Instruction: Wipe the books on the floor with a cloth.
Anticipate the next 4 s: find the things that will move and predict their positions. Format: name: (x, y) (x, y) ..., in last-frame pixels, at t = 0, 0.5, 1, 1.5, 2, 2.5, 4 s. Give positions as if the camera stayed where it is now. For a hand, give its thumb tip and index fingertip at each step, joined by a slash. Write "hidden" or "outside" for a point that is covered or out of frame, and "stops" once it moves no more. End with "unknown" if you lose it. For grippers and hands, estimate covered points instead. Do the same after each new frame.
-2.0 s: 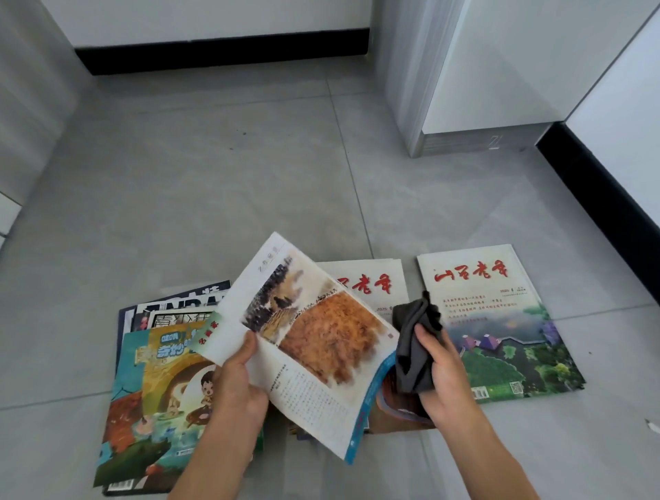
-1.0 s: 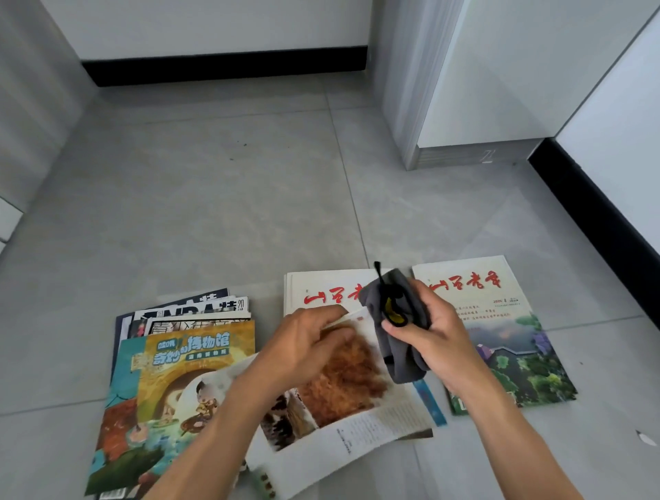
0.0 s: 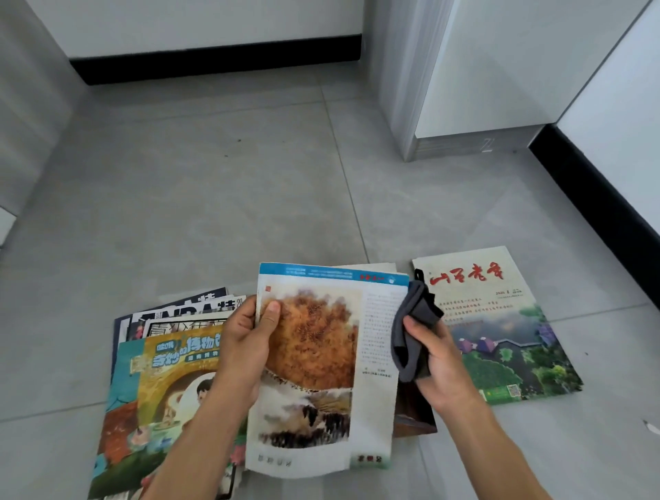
dark gray cleaning cloth: (414, 330) (409, 339) (458, 369) (460, 375) (577, 351) (353, 363) (294, 315)
magazine with red title and autumn forest cover: (326, 367) (285, 283) (371, 340) (366, 338) (486, 330) (490, 326) (490, 326)
magazine with red title and autumn forest cover: (412, 412) (412, 412) (412, 412) (412, 412) (412, 412) (412, 412) (340, 325)
left hand: (282, 306)/(287, 297) (254, 272)/(244, 263) (356, 390)/(389, 358) (321, 408)/(344, 348) (331, 379)/(338, 340) (318, 380)/(302, 334) (309, 377)/(305, 369)
right hand: (397, 324)/(394, 302) (397, 344)/(395, 305) (451, 313)/(419, 318) (439, 369)/(441, 344) (565, 351)/(572, 333) (333, 390)/(343, 344) (304, 341)/(293, 308)

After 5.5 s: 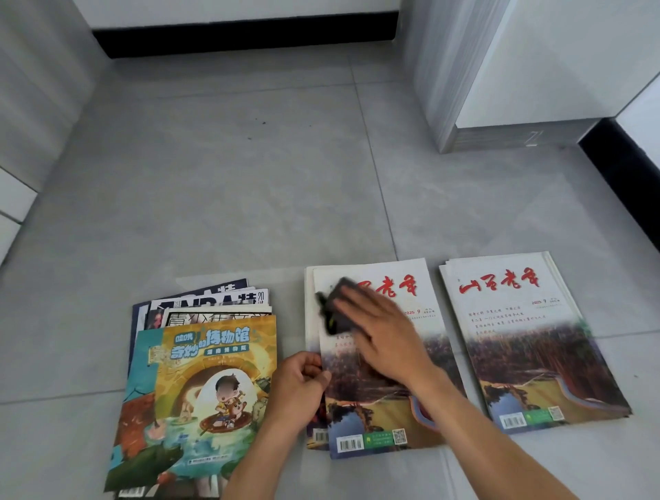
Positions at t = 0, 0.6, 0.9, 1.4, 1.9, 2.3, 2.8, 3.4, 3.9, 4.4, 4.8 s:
dark gray cleaning cloth: (342, 306) (409, 321) (347, 387) (348, 406) (344, 407) (363, 279) (431, 397) (375, 343) (436, 383) (401, 357) (395, 387)
magazine with red title and autumn forest cover: (382, 358) (381, 356) (391, 355) (388, 355) (384, 350) (380, 355) (386, 355) (423, 349) (400, 424) (393, 447) (357, 425)
left hand: (326, 374)/(327, 368) (328, 374)/(327, 369) (321, 377)/(327, 369) (319, 367)/(324, 365) (306, 381)/(324, 370) (331, 371)/(325, 369) (330, 371)/(324, 372) (347, 351)/(364, 358) (334, 307)/(323, 315) (351, 323)/(359, 326) (335, 309)/(335, 322)
right hand: (362, 324)/(348, 294) (420, 348)/(419, 315) (356, 442)/(337, 395) (370, 434)/(342, 396) (366, 437)/(335, 403) (372, 301)/(361, 273) (434, 436)/(416, 395) (370, 371)/(368, 320) (416, 426)/(411, 356) (373, 351)/(378, 321) (371, 357)/(375, 338)

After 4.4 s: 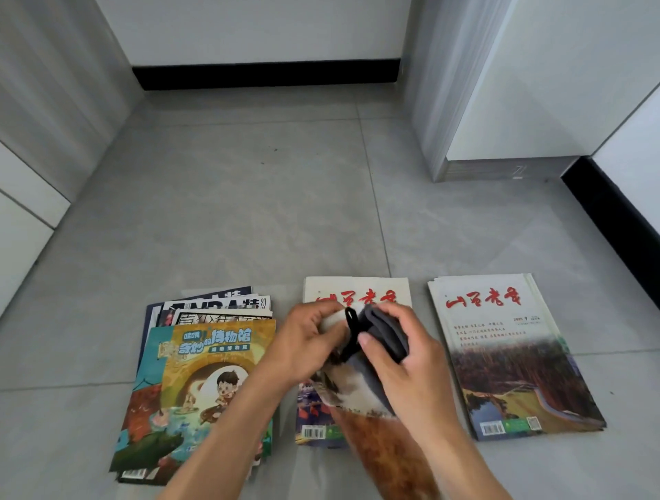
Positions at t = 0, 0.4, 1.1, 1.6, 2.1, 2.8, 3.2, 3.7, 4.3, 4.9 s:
dark gray cleaning cloth: (379, 345) (373, 370) (399, 343) (442, 338) (399, 329) (435, 363) (339, 376) (339, 328) (411, 352) (437, 416)
magazine with red title and autumn forest cover: (366, 412) (339, 391) (332, 361) (342, 381) (350, 413) (315, 375) (367, 407) (367, 403) (360, 386) (358, 386)
left hand: (340, 320)/(347, 322) (327, 306)/(327, 317) (288, 272)/(292, 281) (284, 330)/(281, 322) (362, 360)/(352, 366) (300, 312)/(309, 306) (315, 343)/(323, 353) (313, 354)/(312, 359) (306, 343)/(307, 347) (305, 343)/(301, 344)
right hand: (357, 340)/(361, 313) (354, 345)/(358, 328) (379, 339)/(376, 317) (428, 329)/(434, 303) (380, 330)/(381, 297) (418, 357)/(418, 328) (350, 396)/(344, 359) (350, 343)/(344, 314) (416, 366)/(419, 338) (432, 424)/(450, 397)

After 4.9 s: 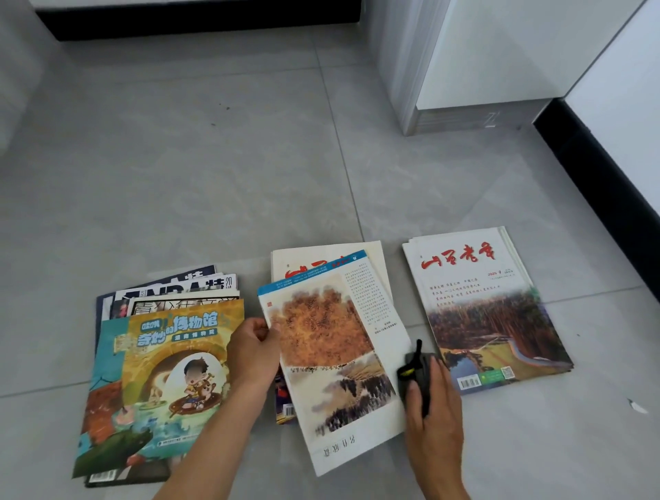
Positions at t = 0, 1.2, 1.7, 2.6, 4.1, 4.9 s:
dark gray cleaning cloth: (416, 377) (447, 320) (430, 281) (316, 363) (337, 358) (392, 319)
magazine with red title and autumn forest cover: (335, 359) (333, 299) (354, 289) (264, 253) (336, 411) (323, 359)
left hand: (276, 321)/(271, 322) (339, 344)/(365, 316) (326, 288)/(335, 265) (218, 252)/(221, 250) (298, 353)/(294, 349) (273, 299)/(279, 304)
right hand: (412, 386)/(427, 357) (452, 297)/(457, 274) (444, 280)/(437, 238) (309, 382)/(324, 315) (328, 372)/(339, 346) (380, 312)/(373, 272)

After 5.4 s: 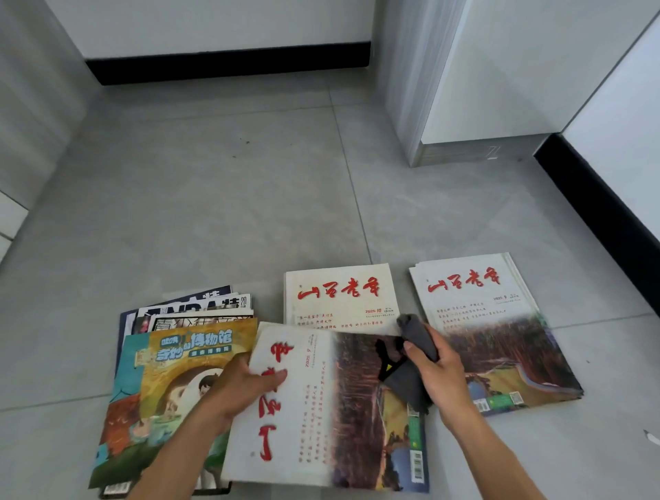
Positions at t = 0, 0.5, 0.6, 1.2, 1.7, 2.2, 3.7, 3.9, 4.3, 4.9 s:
dark gray cleaning cloth: (409, 366) (414, 342) (421, 369) (483, 361) (527, 412) (374, 368) (340, 358) (345, 359) (358, 372) (355, 368)
magazine with red title and autumn forest cover: (330, 406) (299, 331) (290, 324) (377, 322) (494, 327) (480, 326) stops
left hand: (290, 377)/(284, 367) (252, 331)/(247, 320) (242, 330)/(237, 317) (280, 319)/(277, 305) (310, 361)/(304, 345) (310, 364)/(289, 351) (326, 384)/(312, 349) (328, 370)/(316, 347) (330, 388)/(330, 396) (327, 371)/(331, 330)
right hand: (406, 343)/(412, 323) (406, 331)/(407, 301) (409, 354)/(406, 324) (453, 344)/(452, 330) (519, 383)/(529, 397) (375, 365)/(373, 341) (371, 370)/(366, 343) (375, 377)/(374, 346) (375, 368)/(366, 339) (393, 390)/(384, 361)

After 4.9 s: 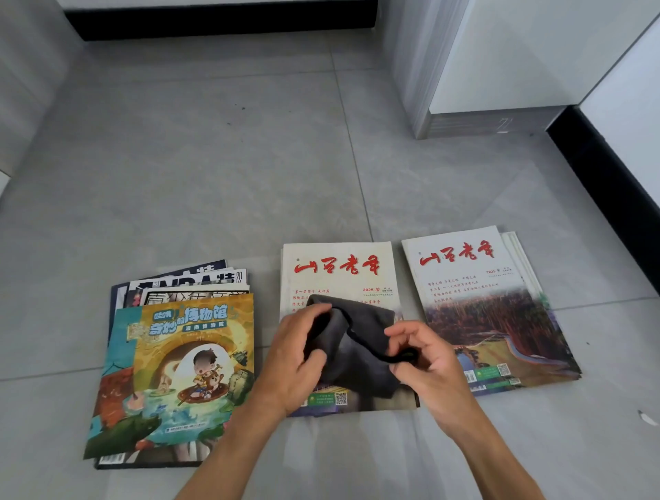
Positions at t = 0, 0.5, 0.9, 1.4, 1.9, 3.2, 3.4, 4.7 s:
dark gray cleaning cloth: (354, 345) (349, 349) (345, 365) (336, 383) (339, 352) (397, 273) (360, 311) (362, 279)
left hand: (325, 348)/(330, 306) (331, 385)/(331, 315) (307, 381)/(337, 367) (304, 342)/(318, 349) (310, 296)/(308, 286) (301, 330)/(294, 309) (298, 338)/(285, 306) (295, 334)/(295, 340)
right hand: (392, 368)/(385, 340) (380, 365)/(374, 332) (395, 413)/(362, 404) (364, 365)/(354, 347) (362, 298)/(369, 291) (366, 329)/(375, 319) (340, 347)/(348, 335) (341, 274)/(360, 252)

